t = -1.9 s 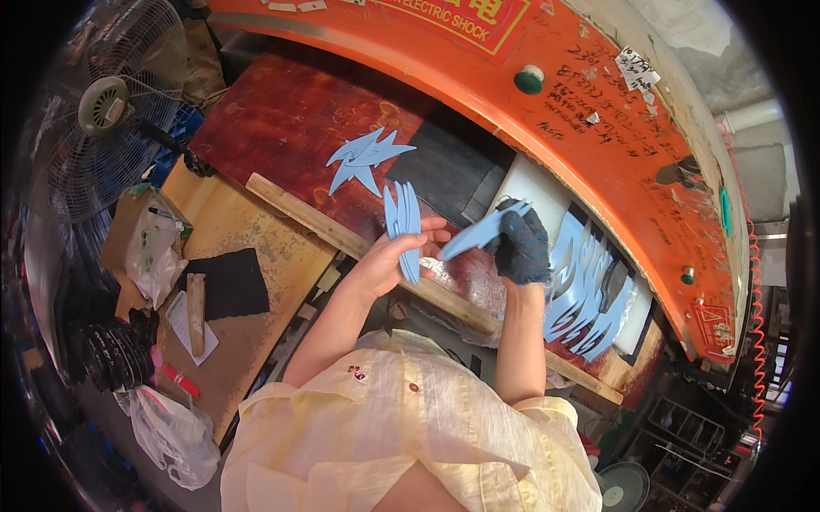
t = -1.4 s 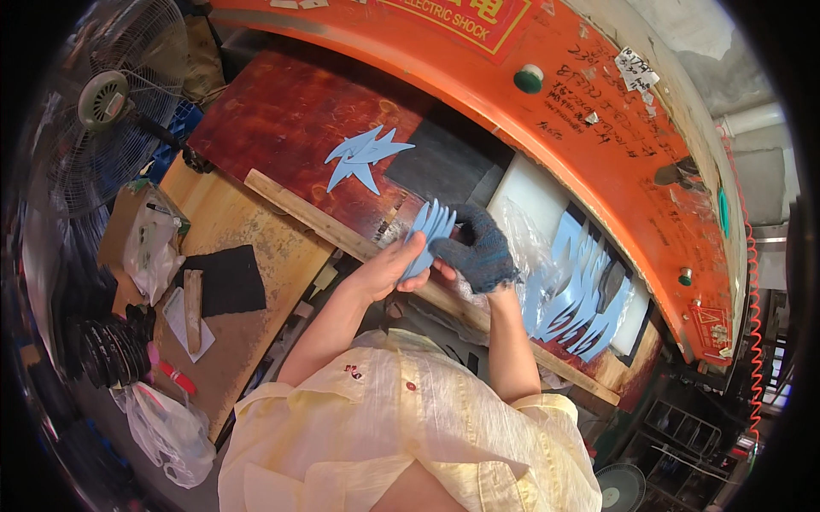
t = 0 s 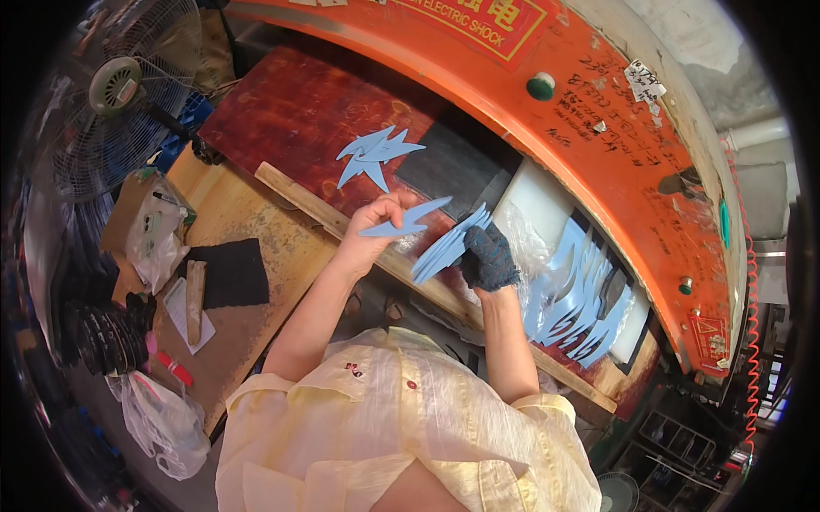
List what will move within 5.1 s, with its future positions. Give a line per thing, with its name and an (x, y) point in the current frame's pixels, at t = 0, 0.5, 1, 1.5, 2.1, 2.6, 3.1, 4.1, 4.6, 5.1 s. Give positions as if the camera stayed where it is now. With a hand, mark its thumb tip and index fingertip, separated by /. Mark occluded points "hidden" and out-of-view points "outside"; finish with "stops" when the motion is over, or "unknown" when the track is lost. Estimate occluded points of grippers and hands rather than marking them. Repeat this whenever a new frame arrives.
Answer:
bunch of light blue cut pieces: (451, 244) (439, 248) (440, 235) (432, 246) stops
bunch of light blue cut pieces: (374, 154) (374, 154) (374, 154) (374, 154) (385, 170) (369, 182) (370, 178) (392, 203) (422, 178) (407, 199)
left hand: (409, 223)/(403, 217) (428, 249)/(442, 228) (433, 264)/(431, 223) (438, 230)/(428, 188) (381, 179)/(366, 152) (374, 186)/(370, 168) (372, 186)/(371, 170) (386, 209)/(386, 181) (354, 171)/(350, 157) (406, 180)/(406, 187)
right hand: (471, 233)/(461, 219) (464, 227)/(455, 219) (440, 228)/(440, 224) (468, 252)/(479, 239) (439, 233)/(443, 217) (403, 207)/(403, 204) (459, 199)/(454, 200) (413, 208)/(414, 192) (439, 192)/(442, 180) (411, 198)/(424, 162)

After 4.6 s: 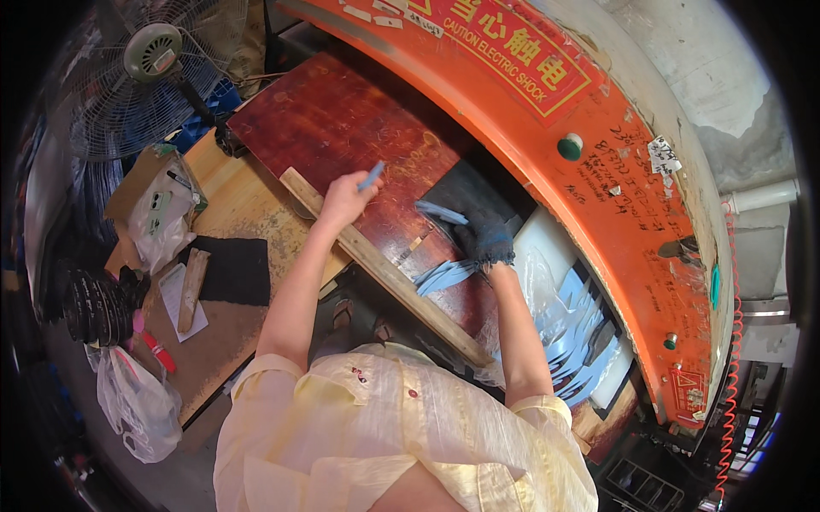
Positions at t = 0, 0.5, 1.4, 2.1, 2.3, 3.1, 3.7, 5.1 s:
bunch of light blue cut pieces: (442, 212) (425, 230) (429, 227) (414, 224) (416, 226) (542, 293) (437, 246) (276, 306)
clear plastic film strip: (541, 297) (541, 297) (541, 297) (541, 297) (541, 297) (532, 344) (434, 342) (261, 375)
left hand: (377, 193)/(375, 179) (425, 211)/(422, 216) (424, 235)/(424, 221) (409, 224)/(414, 225) (413, 226)/(419, 225) (529, 291)/(527, 281) (415, 255)/(421, 235) (274, 321)/(269, 290)
right hand: (455, 228)/(459, 217) (428, 229)/(445, 196) (430, 235)/(436, 218) (490, 257)/(489, 247) (481, 299)/(484, 284) (541, 294)/(549, 277) (442, 312)/(422, 298) (299, 342)/(300, 335)

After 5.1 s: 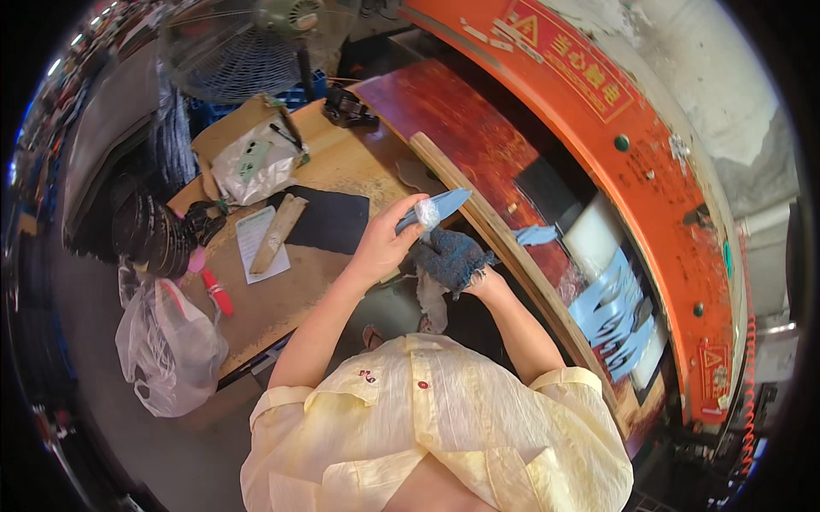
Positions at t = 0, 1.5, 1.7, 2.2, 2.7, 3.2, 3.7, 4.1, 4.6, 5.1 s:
bunch of light blue cut pieces: (534, 236) (517, 234) (519, 232) (548, 230) (513, 215) (517, 194) (504, 191) (488, 182) (478, 244) (463, 226)
bunch of light blue cut pieces: (433, 209) (477, 219) (454, 200) (484, 195) (502, 207) (508, 198) (498, 193) (487, 174) (476, 242) (462, 224)
clear plastic film strip: (429, 250) (484, 263) (473, 254) (494, 240) (500, 214) (508, 207) (498, 256) (486, 237) (470, 247) (452, 230)
left hand: (421, 228)/(422, 200) (465, 236)/(465, 216) (450, 219)/(445, 202) (476, 211)/(470, 194) (496, 219)/(492, 201) (513, 224)/(498, 195) (496, 222)/(489, 188) (490, 201)/(479, 172) (459, 251)/(461, 233) (459, 242)/(456, 221)
right hand: (425, 261)/(427, 255) (528, 239)/(519, 221) (523, 236)/(524, 227) (539, 233)/(535, 226) (506, 221)/(512, 207) (500, 223)/(508, 203) (499, 221)/(495, 205) (478, 230)/(466, 222) (489, 239)/(489, 231) (467, 263)/(456, 255)

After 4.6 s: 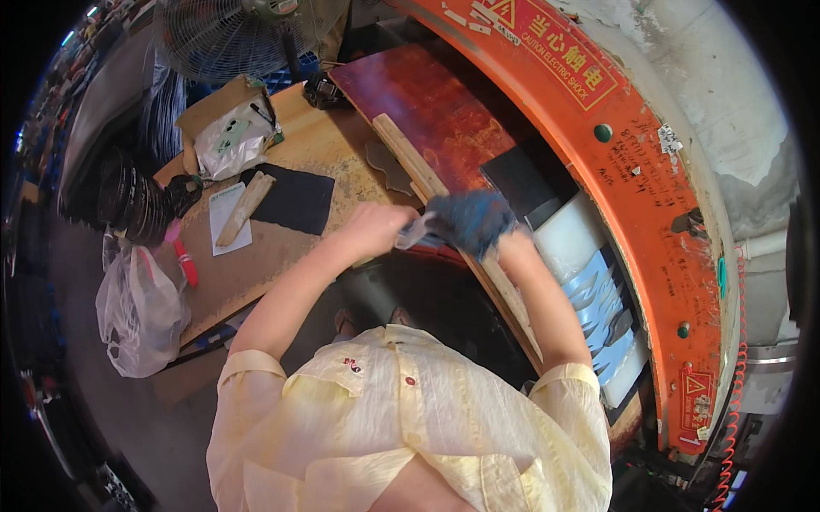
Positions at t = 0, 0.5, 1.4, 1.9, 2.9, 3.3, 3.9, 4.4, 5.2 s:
bunch of light blue cut pieces: (429, 230) (407, 210) (398, 205) (407, 213) (382, 220) (384, 209) (372, 210) (393, 203) (371, 230)
bunch of light blue cut pieces: (425, 228) (404, 206) (395, 203) (404, 209) (378, 217) (382, 207) (369, 208) (390, 201) (367, 229)
clear plastic film strip: (413, 232) (392, 212) (393, 222) (386, 221) (373, 218) (382, 217) (364, 217) (384, 211) (360, 223)
left hand: (405, 236)/(411, 218) (400, 225)/(402, 203) (387, 223)/(381, 201) (390, 233)/(394, 204) (388, 227)/(383, 209) (385, 231)/(374, 206) (371, 228)/(359, 206) (383, 229)/(381, 198) (360, 232)/(382, 211)
right hand: (435, 224)/(437, 216) (412, 249)/(401, 239) (411, 268)/(418, 262) (407, 236)/(402, 226) (400, 239)/(394, 232) (432, 220)/(429, 212) (403, 233)/(401, 225) (384, 244)/(388, 242) (392, 268)/(387, 262)

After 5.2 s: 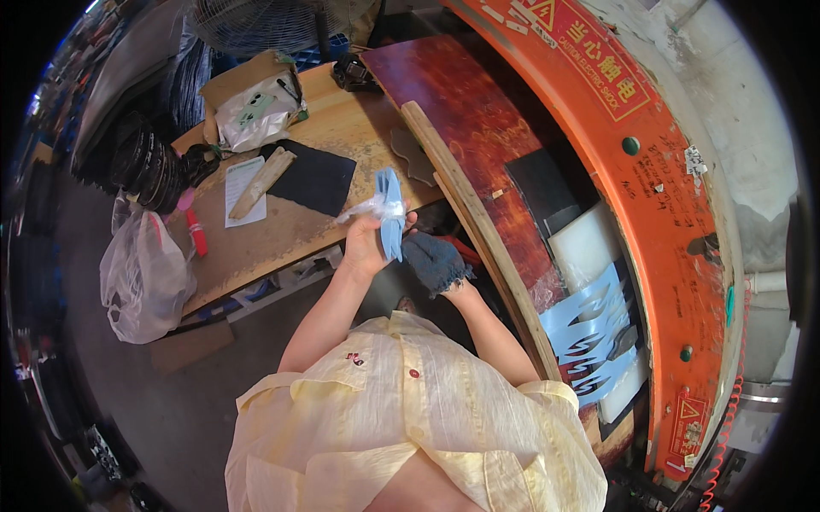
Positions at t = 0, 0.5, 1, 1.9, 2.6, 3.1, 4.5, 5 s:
bunch of light blue cut pieces: (391, 215) (395, 221) (255, 263) (209, 240) stops
bunch of light blue cut pieces: (387, 214) (395, 221) (255, 263) (209, 240) stops
clear plastic film strip: (381, 207) (390, 219) (257, 261) (206, 239) hidden hidden hidden hidden
light blue sheet with cut-outs: (587, 334) (587, 334) (587, 334) (587, 334) (587, 334) (585, 332) (551, 318) (545, 315)
dark metal cutting die: (623, 342) (623, 342) (623, 342) (623, 342) (625, 337) (624, 419) (615, 421) (614, 428)
left hand: (379, 216)/(403, 198) (374, 215)/(402, 205) (255, 256)/(261, 250) (238, 230)/(241, 222) (543, 303)/(546, 280) (539, 303)/(533, 293) (521, 283)/(518, 285) (520, 283)/(516, 286)
right hand: (408, 256)/(404, 250) (437, 238)/(432, 244) (422, 259)/(420, 265) (462, 375)/(457, 375) (620, 326)/(629, 331) (616, 411)/(623, 421) (605, 422)/(615, 428) (603, 407)/(614, 410)

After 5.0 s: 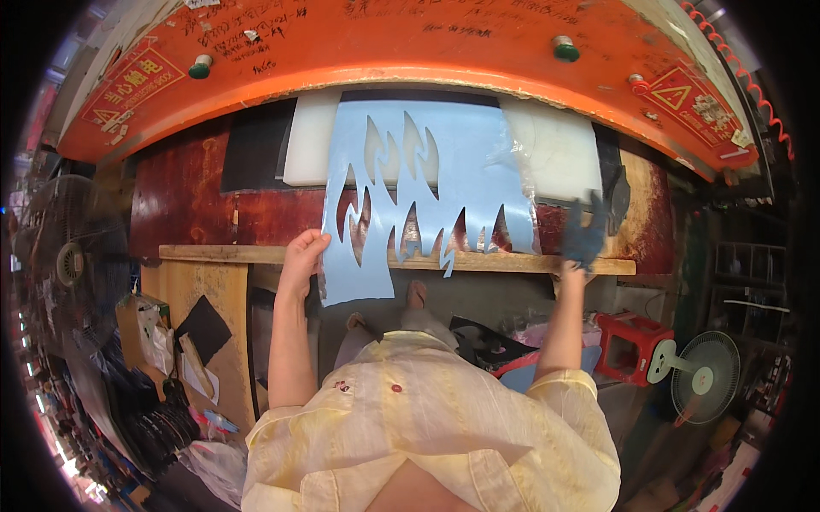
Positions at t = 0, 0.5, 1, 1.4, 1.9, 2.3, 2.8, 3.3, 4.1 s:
light blue sheet with cut-outs: (427, 188) (461, 250) (469, 352) (418, 426) (543, 446) stops
left hand: (325, 237)/(328, 240) (326, 248)/(337, 243) (341, 225)/(343, 219) (396, 305)/(398, 302) (390, 352)/(391, 350) (437, 339)/(437, 338) (496, 435)/(495, 431) (459, 464)/(458, 461) outside
right hand: (571, 201)/(588, 190) (521, 341)/(524, 321) (464, 439)/(466, 433) (474, 469)/(472, 465) outside (357, 485)/(356, 482) (319, 455)/(320, 451) outside outside

